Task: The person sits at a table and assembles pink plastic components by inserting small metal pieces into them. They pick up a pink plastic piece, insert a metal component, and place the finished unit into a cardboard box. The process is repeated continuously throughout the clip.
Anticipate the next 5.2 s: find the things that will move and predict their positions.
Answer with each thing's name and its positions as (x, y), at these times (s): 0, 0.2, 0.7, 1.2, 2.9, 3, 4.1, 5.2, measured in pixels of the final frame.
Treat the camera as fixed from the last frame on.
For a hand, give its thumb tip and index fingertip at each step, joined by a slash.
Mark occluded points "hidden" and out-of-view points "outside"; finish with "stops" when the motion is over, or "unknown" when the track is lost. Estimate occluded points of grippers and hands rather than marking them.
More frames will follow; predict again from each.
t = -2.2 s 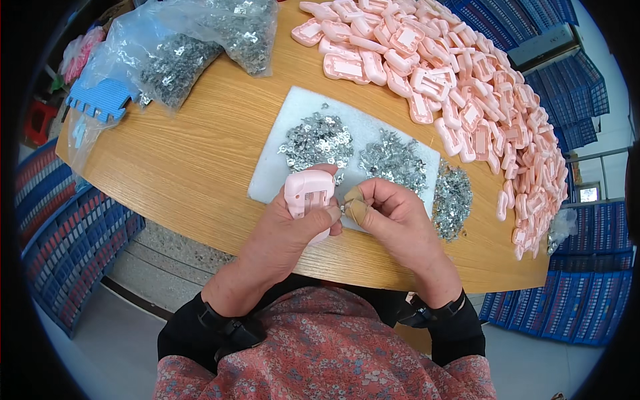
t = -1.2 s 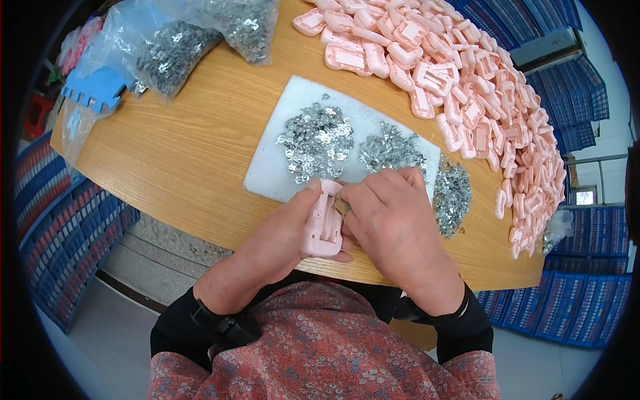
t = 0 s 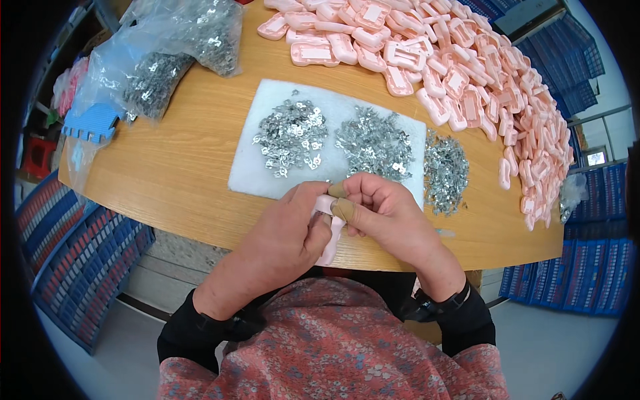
pink plastic shell: (329, 230) (302, 225) (289, 228) (292, 233) (387, 237) (384, 236) (371, 237) (386, 247)
small metal contact: hidden hidden hidden hidden (464, 205) (462, 206) (402, 220) hidden
left hand: (325, 217)/(329, 190) (308, 211)/(323, 201) (299, 208)/(326, 205) (303, 215)/(331, 218) (394, 205)/(404, 213) (391, 200)/(404, 211) (368, 198)/(392, 210) (378, 230)/(391, 208)
right hand: (338, 203)/(336, 199) (345, 203)/(345, 191) (330, 214)/(324, 197) (335, 217)/(326, 203) (466, 211)/(465, 210) (465, 213)/(463, 212) (408, 237)/(411, 218) (403, 231)/(396, 216)

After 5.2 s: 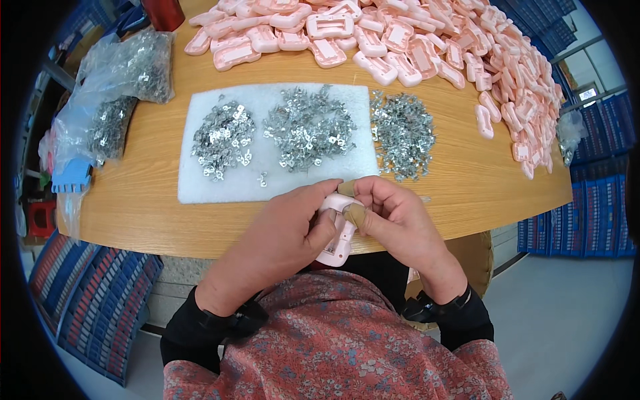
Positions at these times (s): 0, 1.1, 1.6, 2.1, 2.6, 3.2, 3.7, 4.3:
pink plastic shell: (338, 230) (290, 205) (286, 194) (442, 229) hidden hidden hidden hidden
pink plastic shell: (327, 53) (327, 53) (327, 53) (327, 53) (329, 53) (370, 125) (349, 215) (322, 218)
left hand: (325, 213)/(338, 186) (291, 181)/(324, 181) (289, 171)/(324, 168) (402, 219)/(407, 191) (324, 69)/(316, 62) (336, 82)/(360, 102) (371, 212)/(375, 174) (337, 211)/(348, 198)
right hand: (350, 209)/(342, 194) (332, 213)/(327, 184) (329, 239)/(322, 209) (456, 233)/(457, 212) (484, 263)/(489, 254) (427, 190)/(429, 163) (366, 238)/(354, 220) (428, 179)/(432, 168)

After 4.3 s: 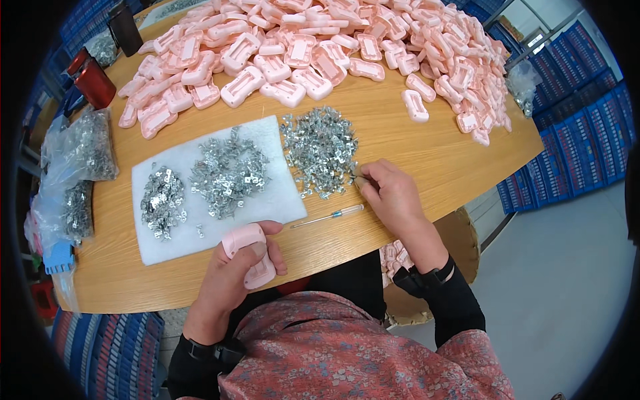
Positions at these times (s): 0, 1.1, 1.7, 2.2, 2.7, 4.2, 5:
pink plastic shell: (249, 256) (257, 237) (254, 241) (230, 214) (254, 238) (274, 253) (274, 250)
small metal contact: (354, 178) (298, 222) (297, 223) (292, 227) (296, 223) hidden (296, 223)
left hand: (262, 246)/(276, 229) (286, 227)/(285, 204) (244, 203)/(282, 203) (222, 195)/(243, 166) (236, 218)/(265, 199) (280, 242)/(295, 217) (275, 238)/(292, 217)
right hand: (362, 184)/(363, 172) (312, 232)/(312, 223) (310, 221)/(306, 215) (299, 219)/(292, 219) (299, 220)/(294, 221) (301, 236)/(304, 225) (313, 227)/(307, 209)

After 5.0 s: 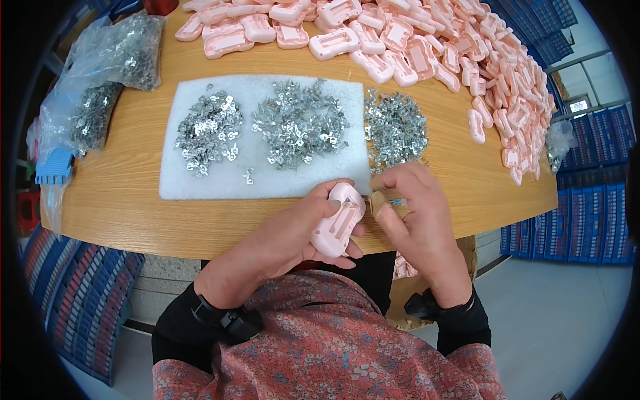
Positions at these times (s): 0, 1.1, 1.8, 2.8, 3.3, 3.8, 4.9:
pink plastic shell: (338, 220) (338, 222) (337, 221) (335, 215) (330, 211) (336, 223) (292, 203)
left hand: (335, 207)/(352, 191) (336, 205)/(352, 189) (335, 206)/(347, 187) (331, 206)/(348, 178) (340, 215)/(346, 183) (324, 205)/(339, 180) (301, 173)/(328, 180)
right hand: (380, 207)/(382, 188) (367, 220)/(374, 207) (366, 221)/(373, 210) (359, 212)/(363, 193) (355, 215)/(351, 196) (361, 209)/(350, 194) (330, 226)/(327, 197)

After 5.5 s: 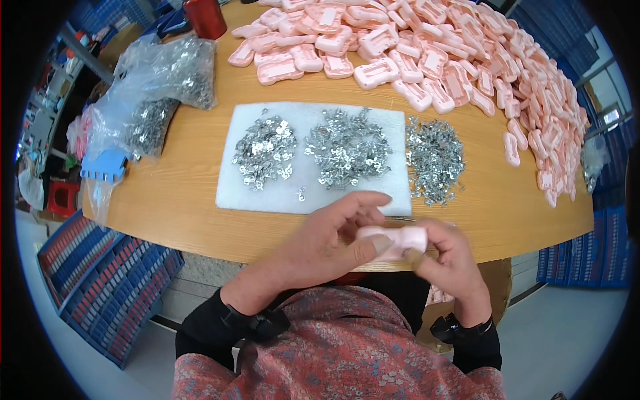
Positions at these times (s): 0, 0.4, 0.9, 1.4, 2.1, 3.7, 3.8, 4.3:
pink plastic shell: (392, 242) (310, 248) (279, 234) (284, 221) (300, 223) (299, 223) (299, 223) (288, 178)
small metal contact: hidden hidden (291, 163) (291, 198) hidden (320, 199) (320, 199) hidden
left hand: (381, 243)/(387, 204) (310, 233)/(337, 222) (267, 206)/(307, 202) (262, 186)/(305, 183) (286, 193)/(320, 190) (279, 189)/(319, 186) (278, 189)/(319, 186) (283, 173)/(304, 152)
right hand: (406, 256)/(401, 238) (349, 197)/(344, 182) (308, 169)/(301, 163) (300, 200)/(300, 194) (317, 214)/(309, 200) (334, 209)/(325, 191) (334, 209)/(325, 191) (328, 188)/(316, 185)

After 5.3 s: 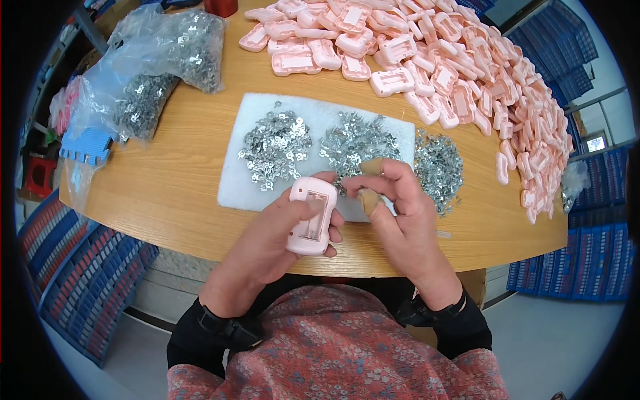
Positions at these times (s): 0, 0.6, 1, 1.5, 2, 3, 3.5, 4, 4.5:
pink plastic shell: (311, 216) (320, 211) (319, 208) (325, 223) (329, 226) (335, 236) (314, 230) (311, 253) (247, 233)
small metal contact: (342, 187) (351, 180) (352, 210) (351, 205) (341, 209) hidden hidden hidden hidden
left hand: (313, 196)/(332, 180) (339, 210)/(345, 178) (342, 213)/(340, 175) (310, 184)/(349, 191) (317, 189)/(353, 198) (327, 207)/(337, 191) (319, 205)/(338, 200) (325, 235)/(342, 221) (238, 210)/(260, 191)
right hand: (363, 201)/(366, 161) (355, 226)/(343, 182) (368, 215)/(372, 190) (362, 213)/(360, 205) (354, 220)/(355, 205) (359, 207)/(349, 201) (362, 211)/(353, 194) (348, 229)/(347, 214) (335, 188)/(328, 176)

